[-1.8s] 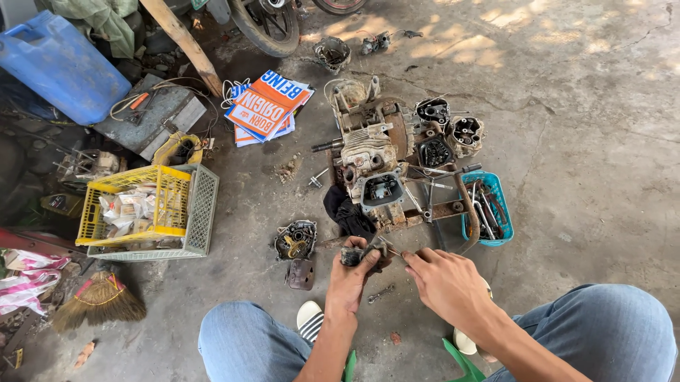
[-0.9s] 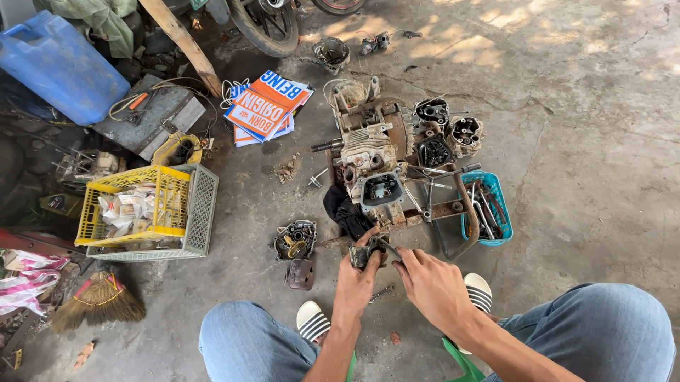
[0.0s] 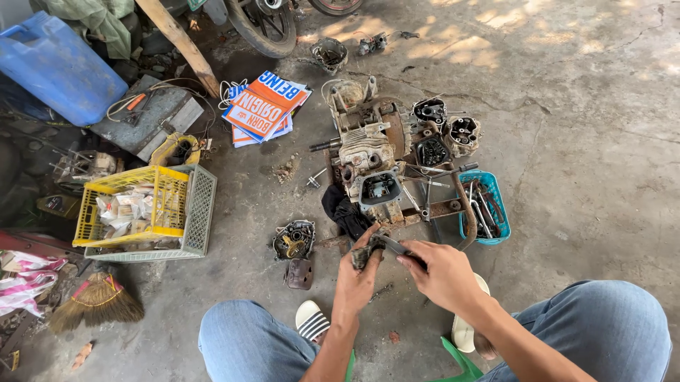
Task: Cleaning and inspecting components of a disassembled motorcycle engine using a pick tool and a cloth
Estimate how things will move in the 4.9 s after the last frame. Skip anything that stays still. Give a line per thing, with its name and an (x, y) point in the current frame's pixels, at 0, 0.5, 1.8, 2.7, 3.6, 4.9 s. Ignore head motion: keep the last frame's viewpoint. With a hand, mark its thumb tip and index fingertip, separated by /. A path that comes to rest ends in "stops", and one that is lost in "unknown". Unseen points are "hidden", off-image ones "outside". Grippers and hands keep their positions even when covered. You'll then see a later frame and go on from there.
small dark metal engine part: (365, 253) (366, 255) (374, 254) (383, 259) (384, 257) (380, 251)
black-handled scraper knife: (404, 251) (401, 252) (422, 240) (418, 242) (407, 251) (410, 252)
left hand: (380, 256)/(378, 228) (382, 259)/(379, 230) (390, 259)/(387, 248) (400, 269)/(397, 246) (384, 255)/(383, 230) (396, 258)/(389, 229)
right hand: (404, 263)/(399, 247) (402, 262)/(394, 248) (419, 248)/(415, 246) (403, 254)/(412, 231) (409, 250)/(415, 250) (413, 254)/(420, 253)

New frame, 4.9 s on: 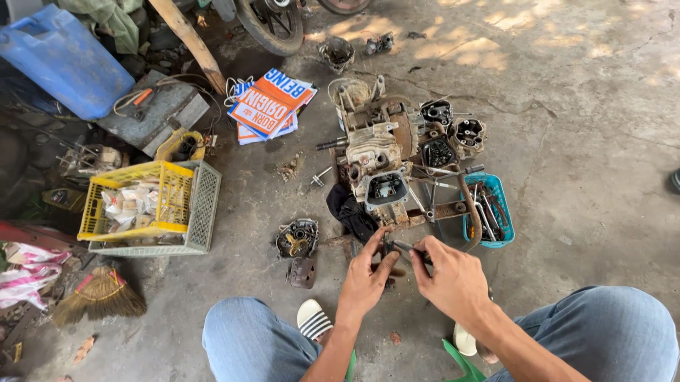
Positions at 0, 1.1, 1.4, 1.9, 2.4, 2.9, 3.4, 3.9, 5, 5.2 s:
small dark metal engine part: (384, 250) (383, 250) (388, 254) (388, 255) (377, 249) (376, 250) (380, 240) (396, 250) (347, 243) (348, 243)
black-handled scraper knife: (414, 251) (430, 235) (428, 239) (439, 234) (422, 251) (422, 247) (468, 210) (488, 218) (435, 174) (428, 168)
left hand: (400, 257)/(393, 228) (397, 257)/(390, 227) (406, 265)/(398, 234) (406, 268)/(399, 234) (400, 262)/(378, 232) (395, 261)/(377, 232) (389, 254)/(376, 222) (425, 255)/(408, 263) (362, 246)/(357, 235) (363, 245)/(357, 236)
right hand: (417, 254)/(424, 253) (427, 237)/(430, 233) (424, 240)/(425, 235) (433, 234)/(434, 229) (419, 254)/(424, 249) (416, 250)/(422, 245) (445, 215)/(452, 223) (486, 213)/(495, 199) (422, 176)/(431, 174) (416, 173)/(426, 172)

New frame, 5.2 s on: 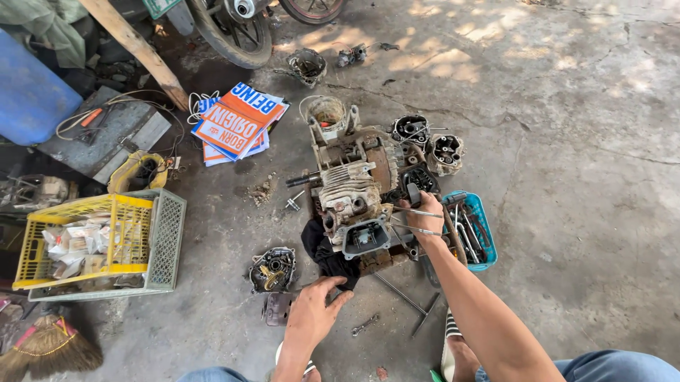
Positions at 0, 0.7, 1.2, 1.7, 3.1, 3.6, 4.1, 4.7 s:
small dark metal engine part: (333, 293) (322, 279) (340, 271) (366, 221) (361, 223) stops
black-handled scraper knife: (415, 197) (470, 226) (484, 229) (426, 263) (402, 254) (396, 257) (427, 261) (406, 250)
left hand: (349, 296)/(343, 283) (337, 276)/(329, 268) (358, 269)/(354, 258) (379, 223)/(378, 212) (374, 222)/(371, 216) stops
right hand: (403, 203)/(413, 201) (464, 223)/(468, 211) (496, 234)/(484, 213) (425, 274)/(422, 260) (398, 265)/(394, 251) (395, 265)/(387, 259) (427, 268)/(425, 269) (397, 254)/(410, 255)

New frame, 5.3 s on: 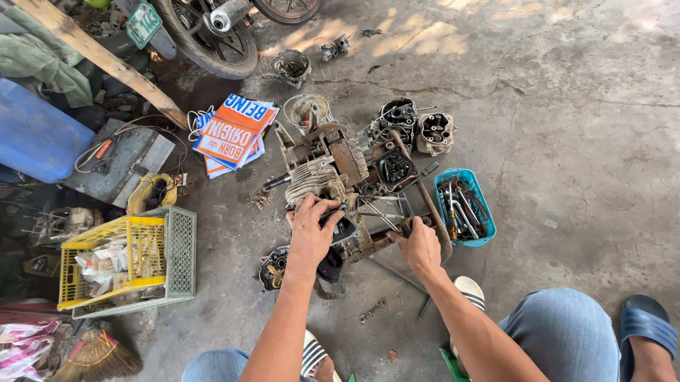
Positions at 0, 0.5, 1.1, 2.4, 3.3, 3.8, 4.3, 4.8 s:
black-handled scraper knife: (403, 229) (388, 226) (375, 230) (375, 226) (375, 242) (375, 234) (376, 238) (381, 235)
right hand: (391, 237)/(409, 238) (385, 240)/(386, 228) (379, 242)/(379, 223) (377, 241)/(379, 229) (368, 239)/(368, 253) (368, 237)/(366, 248) (365, 238)/(365, 248) (378, 239)/(383, 240)

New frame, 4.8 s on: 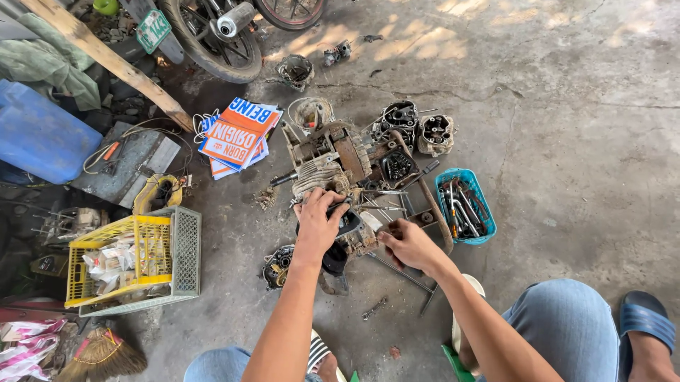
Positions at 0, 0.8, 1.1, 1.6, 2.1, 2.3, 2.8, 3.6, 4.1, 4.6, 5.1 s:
black-handled scraper knife: (384, 231) (381, 224) (380, 223) (382, 228) (383, 224) (386, 219) (421, 196) (397, 175) (393, 177) stops
right hand: (381, 235)/(386, 237) (382, 234)/(381, 224) (379, 234)/(383, 220) (382, 239)/(388, 231) (388, 230)/(387, 224) (398, 242)/(391, 217) (423, 207)/(430, 194) (391, 176)/(397, 176) (385, 181)/(389, 176) (380, 190)/(383, 179) (386, 182)/(390, 179)

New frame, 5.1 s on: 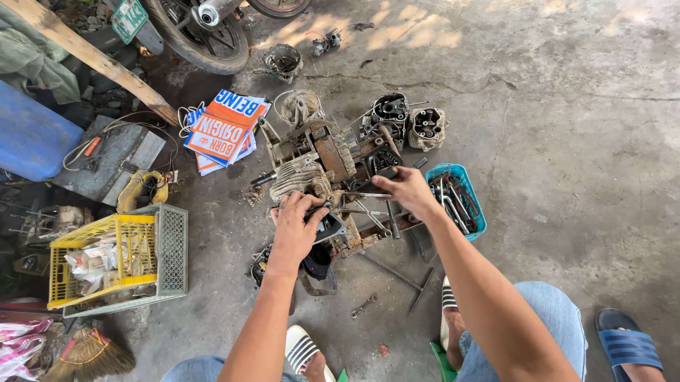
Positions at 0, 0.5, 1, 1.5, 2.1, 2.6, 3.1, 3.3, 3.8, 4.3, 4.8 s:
small dark metal engine part: (316, 211) (323, 208) (323, 208) (323, 206) (326, 205) (326, 206) (327, 206) (327, 206) (325, 206) (285, 222) (293, 224)
black-handled scraper knife: (382, 177) (397, 187) (366, 228) (373, 226) (367, 219) (375, 230) (370, 229) (377, 217) (385, 199) (374, 185) (362, 185)
left hand: (328, 205)/(324, 205) (335, 208)/(330, 204) (338, 206)/(332, 202) (333, 202)/(327, 205) (339, 203)/(332, 202) (336, 204)/(330, 203) (339, 206)/(332, 203) (339, 206)/(332, 203) (336, 206)/(332, 201) (304, 219)/(293, 207) (305, 225)/(297, 210)
right hand: (375, 180)/(380, 176) (399, 205)/(415, 188) (372, 244)/(373, 227) (372, 241)/(372, 220) (370, 239)/(373, 215) (373, 247)/(373, 223) (372, 250)/(374, 223) (380, 239)/(381, 213) (386, 217)/(385, 194) (385, 199)/(378, 175) (393, 175)/(366, 171)

